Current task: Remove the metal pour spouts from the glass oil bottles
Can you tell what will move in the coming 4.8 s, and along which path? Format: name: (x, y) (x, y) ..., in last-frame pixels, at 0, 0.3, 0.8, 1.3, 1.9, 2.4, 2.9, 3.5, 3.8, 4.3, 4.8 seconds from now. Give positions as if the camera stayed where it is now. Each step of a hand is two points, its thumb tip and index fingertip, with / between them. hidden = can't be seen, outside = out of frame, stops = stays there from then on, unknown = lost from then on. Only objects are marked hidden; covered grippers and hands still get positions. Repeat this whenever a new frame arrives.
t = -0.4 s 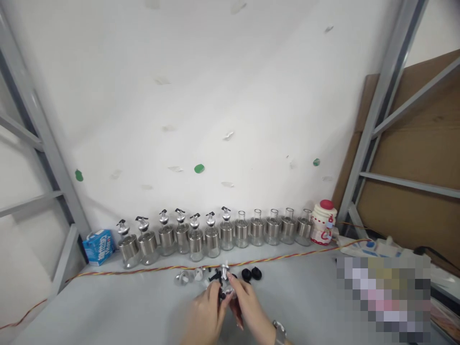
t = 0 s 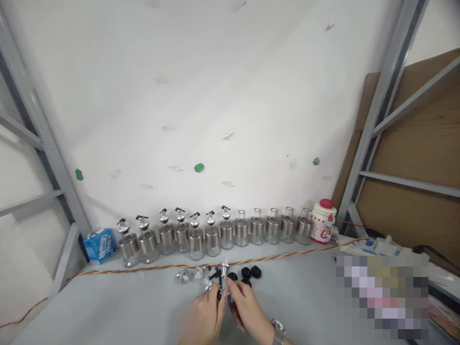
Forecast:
metal pour spout: (225, 293) (227, 299) (225, 299) (228, 300) (228, 301) (228, 299) (225, 291) (225, 287) (225, 291) (229, 298) (229, 302)
black spout stopper with tube: hidden hidden hidden hidden hidden hidden hidden (234, 287) (232, 291) (234, 300) (234, 304)
left hand: (223, 294)/(223, 292) (221, 295)/(222, 293) (229, 302)/(227, 296) (220, 291)/(224, 302) (218, 289)/(223, 294) (220, 284)/(224, 304) (218, 277)/(224, 286) (220, 285)/(221, 277) (220, 287)/(221, 287) (221, 293)/(223, 301) (221, 294)/(226, 302)
right hand: (227, 276)/(226, 295) (226, 279)/(227, 303) (226, 278)/(225, 306) (224, 280)/(226, 303) (226, 281)/(224, 300) (227, 286)/(228, 301) (225, 279)/(223, 287) (230, 295)/(223, 280) (231, 299)/(222, 283) (236, 300)/(229, 294) (232, 300)/(231, 301)

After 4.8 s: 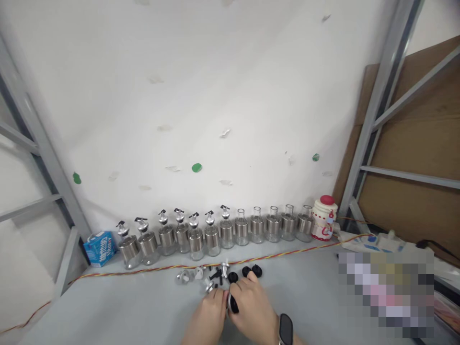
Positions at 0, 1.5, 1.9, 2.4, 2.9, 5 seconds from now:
metal pour spout: (229, 302) (230, 300) (228, 293) (229, 296) (231, 300) (238, 278)
black spout stopper with tube: (234, 304) (235, 301) (234, 298) (234, 297) (235, 302) (248, 280)
left hand: (221, 295)/(227, 302) (230, 285)/(235, 302) (221, 285)/(226, 276) (224, 292)/(223, 283) (222, 292)/(225, 293) (211, 267)/(214, 286)
right hand: (232, 300)/(231, 301) (234, 299)/(235, 298) (227, 299)/(224, 292) (231, 301)/(223, 282) (232, 296)/(229, 299) (229, 286)/(234, 281)

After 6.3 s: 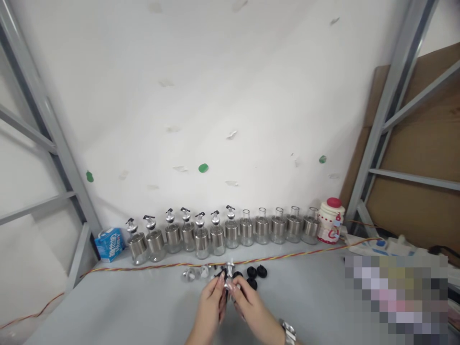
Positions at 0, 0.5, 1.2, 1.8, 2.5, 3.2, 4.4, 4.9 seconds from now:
metal pour spout: (229, 286) (233, 287) (231, 285) (233, 272) (236, 293) (236, 297) (234, 302) (239, 299)
black spout stopper with tube: hidden hidden hidden (239, 281) (244, 297) (240, 303) (239, 306) (243, 302)
left hand: (224, 276)/(229, 288) (224, 275)/(226, 294) (227, 279)/(228, 290) (212, 276)/(209, 283) (227, 285)/(231, 289) (231, 286)/(237, 294) (236, 285)/(234, 310) (233, 292)/(236, 304)
right hand: (231, 284)/(231, 294) (235, 292)/(230, 291) (234, 286)/(229, 292) (241, 267)/(239, 268) (236, 273)/(236, 294) (233, 278)/(237, 301) (238, 286)/(237, 303) (237, 282)/(238, 298)

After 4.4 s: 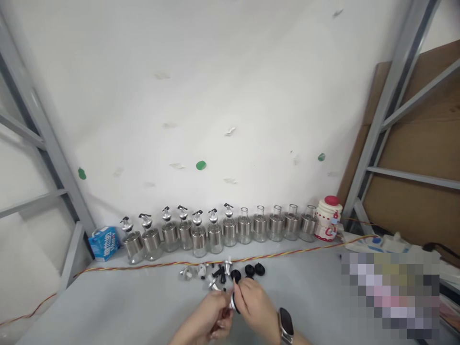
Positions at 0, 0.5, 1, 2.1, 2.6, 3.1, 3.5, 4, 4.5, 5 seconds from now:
glass oil bottle with steel sleeve: (230, 231) (230, 231) (230, 231) (230, 231) (230, 231) (230, 231) (230, 231) (230, 233) (231, 265) (233, 314)
metal pour spout: (232, 302) (237, 298) (235, 297) (236, 302) (220, 291) (206, 284) stops
metal pour spout: (229, 211) (229, 211) (229, 211) (229, 211) (229, 211) (229, 211) (229, 211) (230, 214) (242, 237) (223, 265)
black spout stopper with tube: (236, 305) (241, 301) (241, 298) (243, 309) (255, 270) (258, 272) (261, 274) (264, 276) stops
right hand: (236, 285)/(235, 302) (235, 281)/(236, 296) (235, 280)/(239, 299) (233, 279)/(237, 302) (246, 266)/(251, 274) unknown

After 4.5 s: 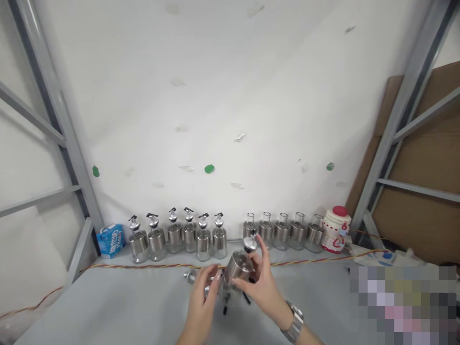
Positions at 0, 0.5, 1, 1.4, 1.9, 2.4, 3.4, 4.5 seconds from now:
glass oil bottle with steel sleeve: (238, 269) (239, 321) (244, 306) (249, 299) (251, 300) (252, 299) (273, 343) (253, 342)
metal pour spout: (250, 242) (229, 269) (227, 282) (228, 286) (229, 287) (229, 285) (235, 306) (229, 296)
left hand: (216, 276)/(218, 266) (218, 277)/(211, 254) (220, 286)/(220, 270) (223, 288)/(222, 278) (224, 290)/(222, 279) (224, 290)/(222, 281) (221, 280)/(230, 308) (230, 280)/(230, 283)
right hand: (237, 276)/(257, 238) (232, 323)/(233, 267) (250, 321)/(229, 265) (257, 307)/(230, 268) (255, 303)/(230, 272) (250, 302)/(236, 267) outside/(250, 340) (241, 335)/(239, 329)

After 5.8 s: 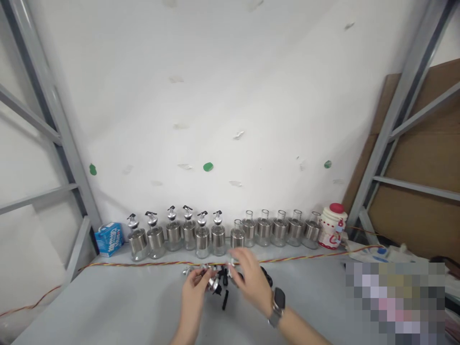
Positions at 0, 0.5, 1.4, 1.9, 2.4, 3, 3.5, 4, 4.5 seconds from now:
metal pour spout: (214, 285) (225, 278) (236, 301) (236, 299) (239, 297) (239, 289) (239, 291) (233, 289) (244, 285)
left hand: (213, 269)/(211, 271) (228, 285)/(223, 269) (232, 294)/(230, 288) (228, 292)/(233, 291) (227, 280)/(232, 283) (216, 270)/(219, 282) (227, 285)/(228, 276) (226, 287)/(226, 294) (234, 293)/(235, 299)
right hand: (232, 266)/(228, 250) (230, 293)/(227, 286) (232, 310)/(230, 308) (238, 301)/(235, 302) (241, 302)/(237, 303) (234, 298)/(234, 292) (237, 297)/(231, 278) (236, 271)/(233, 303) (243, 273)/(246, 293)

